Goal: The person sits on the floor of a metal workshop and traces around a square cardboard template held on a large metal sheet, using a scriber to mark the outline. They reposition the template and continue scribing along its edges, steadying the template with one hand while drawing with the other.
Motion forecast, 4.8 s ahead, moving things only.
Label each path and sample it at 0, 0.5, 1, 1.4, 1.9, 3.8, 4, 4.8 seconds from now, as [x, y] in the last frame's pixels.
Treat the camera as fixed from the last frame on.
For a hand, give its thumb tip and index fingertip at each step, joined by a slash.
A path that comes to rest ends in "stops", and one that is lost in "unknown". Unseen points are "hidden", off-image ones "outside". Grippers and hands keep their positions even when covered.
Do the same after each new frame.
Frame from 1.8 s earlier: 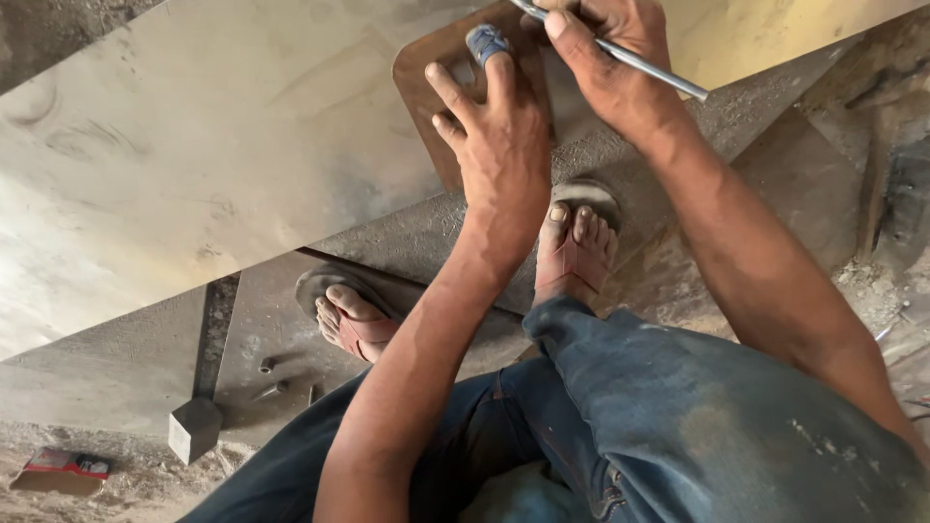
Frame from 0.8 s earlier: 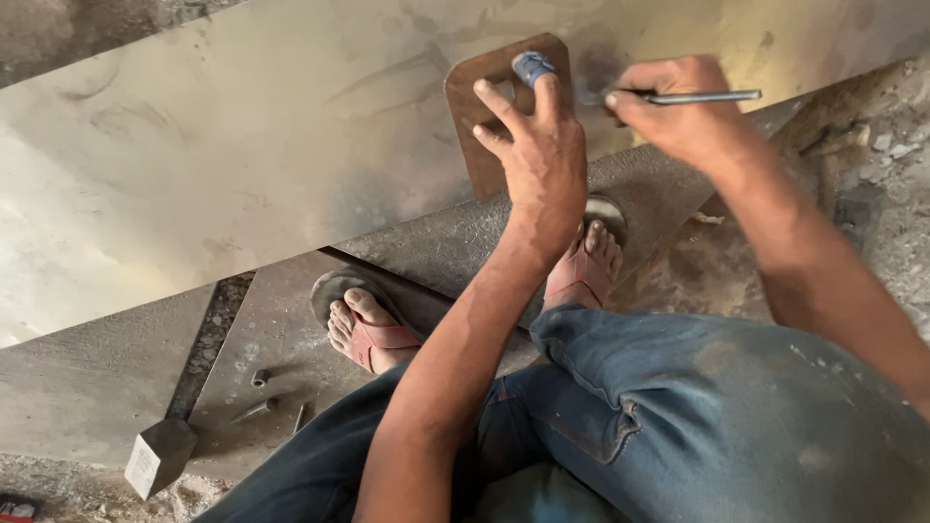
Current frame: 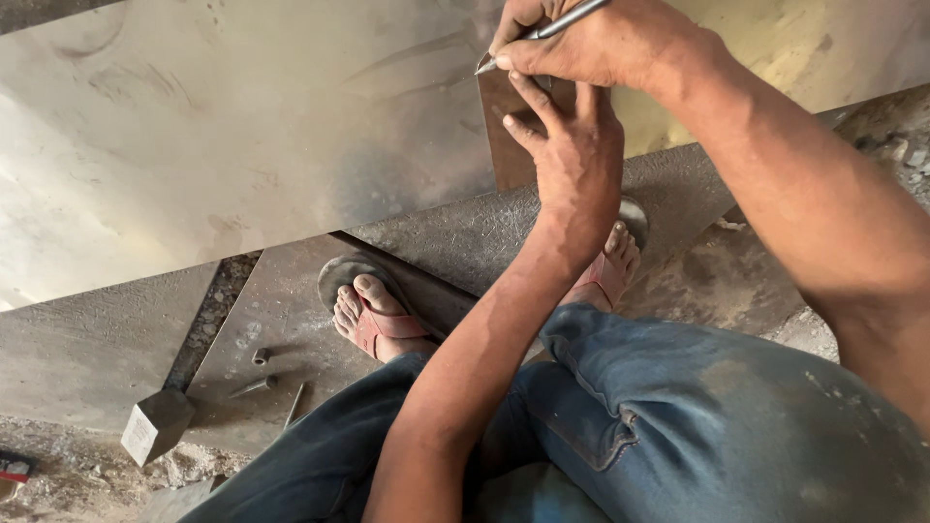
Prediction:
brown square template with hole: [541, 105] [540, 108] [539, 111] [536, 128] [544, 134] [515, 133] [514, 151] [365, 194]
pointed steel scriber: [549, 29] [545, 11] [580, 6] [740, 89] [519, 162] hidden hidden hidden
large metal sheet: [392, 105] [392, 105] [392, 105] [392, 105] [392, 105] [392, 105] [392, 105] [491, 91]
left hand: [588, 133]/[582, 70] [586, 128]/[580, 62] [583, 124]/[573, 64] [576, 148]/[564, 95] [590, 191]/[585, 143] [551, 153]/[545, 107] [546, 171]/[541, 122] [393, 243]/[339, 144]
right hand: [500, 63]/[498, 56] [512, 32]/[511, 24] [545, 22]/[561, 28] [642, 97]/[648, 87] [500, 211]/[485, 195] [513, 66]/[511, 50] [674, 90]/[680, 74] outside

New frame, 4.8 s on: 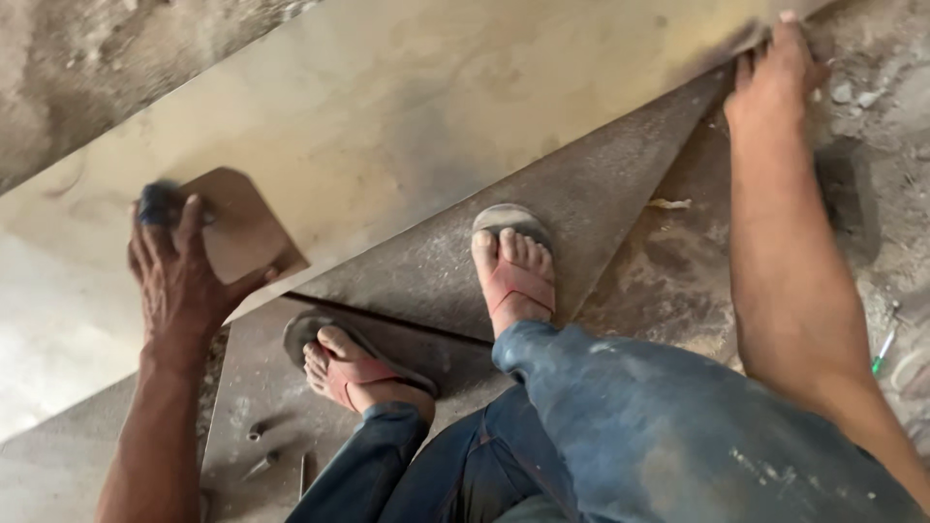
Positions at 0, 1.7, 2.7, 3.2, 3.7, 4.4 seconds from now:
brown square template with hole: [232, 235] [285, 201] [344, 157] [372, 163] [416, 139] [418, 135]
pointed steel scriber: hidden hidden [548, 145] [496, 179] [519, 160] [521, 153]
large metal sheet: [400, 134] [409, 128] [388, 128] [321, 177] stops
left hand: [278, 278]/[192, 194] [312, 239]/[215, 157] [337, 210]/[248, 115] [349, 229]/[294, 133] [387, 194]/[338, 116] [389, 190]/[343, 109]
right hand: outside/[836, 5] outside [525, 142]/[524, 129] [467, 197]/[471, 172] [493, 174]/[497, 161] [495, 166]/[499, 156]

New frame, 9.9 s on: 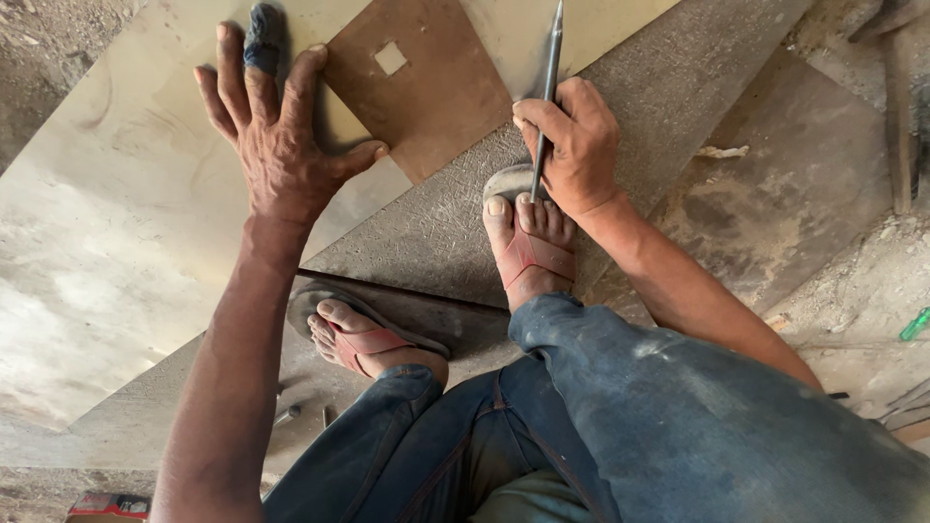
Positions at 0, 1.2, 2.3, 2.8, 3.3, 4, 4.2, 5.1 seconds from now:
brown square template with hole: [417, 83] [420, 81] [420, 81] [419, 66] [405, 41] [386, 47] [385, 57] [386, 70]
pointed steel scriber: [548, 97] [549, 98] [549, 98] [548, 94] outside outside [523, 3] outside
left hand: [380, 151]/[318, 52] [376, 151]/[323, 55] [386, 144]/[324, 43] [428, 131]/[429, 17] [443, 75]/outside [435, 75]/outside [431, 81]/outside [442, 79]/outside
right hand: [517, 116]/[520, 107] [517, 114]/[522, 108] [520, 119]/[523, 109] [521, 117]/[524, 108] outside outside outside outside

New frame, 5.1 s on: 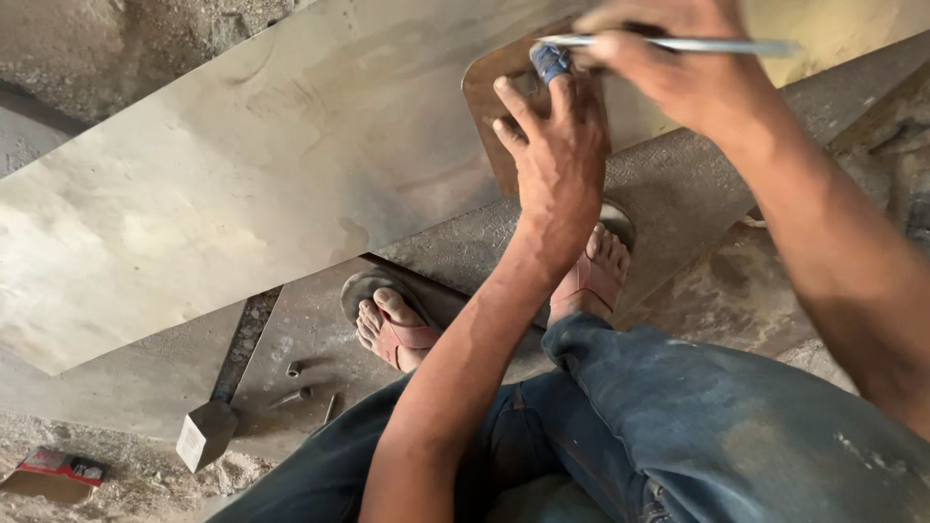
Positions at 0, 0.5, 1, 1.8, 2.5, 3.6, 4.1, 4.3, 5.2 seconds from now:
brown square template with hole: [533, 113] [531, 106] [531, 103] [531, 115] [546, 107] [534, 123] [367, 155] [318, 170] [318, 170]
pointed steel scriber: [668, 44] [510, 26] outside [738, 52] [490, 168] hidden [776, 165] [760, 155] [801, 132]
large metal sheet: [404, 116] [404, 116] [404, 116] [404, 116] [404, 116] [404, 116] [443, 118] [448, 124] [404, 131]
left hand: [577, 131]/[578, 65] [578, 130]/[572, 60] [576, 129]/[566, 59] [572, 148]/[570, 75] [608, 164]/[607, 111] [565, 145]/[566, 80] [407, 217]/[359, 123] [302, 164]/[218, 72] [395, 102]/[357, 23]
right hand: [606, 51]/[584, 42] [474, 64]/[469, 59] [523, 29]/[513, 20] [641, 68]/[641, 50] [499, 211]/[491, 202] unknown

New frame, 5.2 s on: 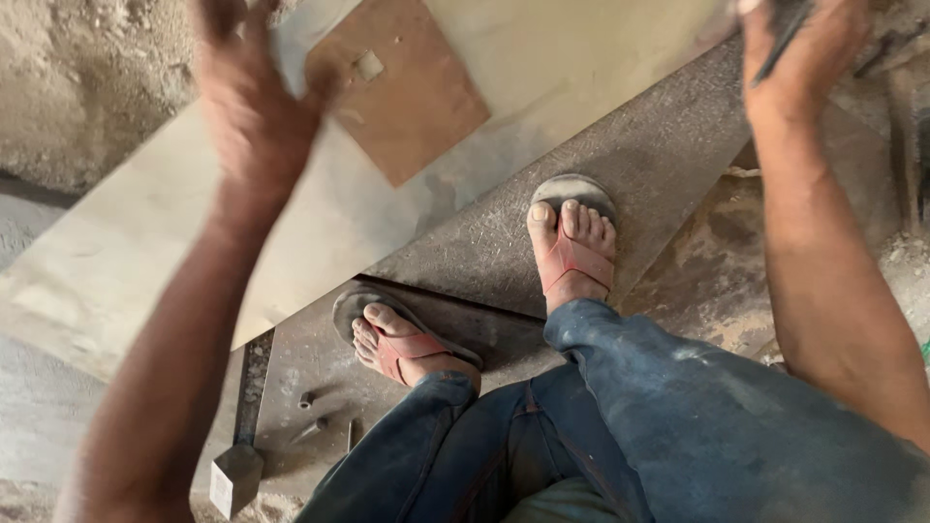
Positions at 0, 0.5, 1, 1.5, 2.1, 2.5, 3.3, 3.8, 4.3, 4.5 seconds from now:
brown square template with hole: [398, 87] [460, 92] [508, 95] [530, 96] stops
pointed steel scriber: [788, 32] [649, 127] [655, 129] [643, 125] stops
large metal sheet: [363, 123] [375, 137] [433, 136] stops
left hand: [340, 89]/[279, 9] [459, 191]/[417, 69] [462, 178]/[419, 55] [474, 165]/[450, 55] [478, 162]/[450, 59] [494, 155]/[454, 50] [490, 158]/[450, 48] [491, 156]/[446, 45] [482, 159]/[449, 51] [489, 158]/[448, 53]
right hand: [752, 14]/outside [606, 127]/[625, 96] [615, 125]/[628, 102] [602, 130]/[612, 118] stops

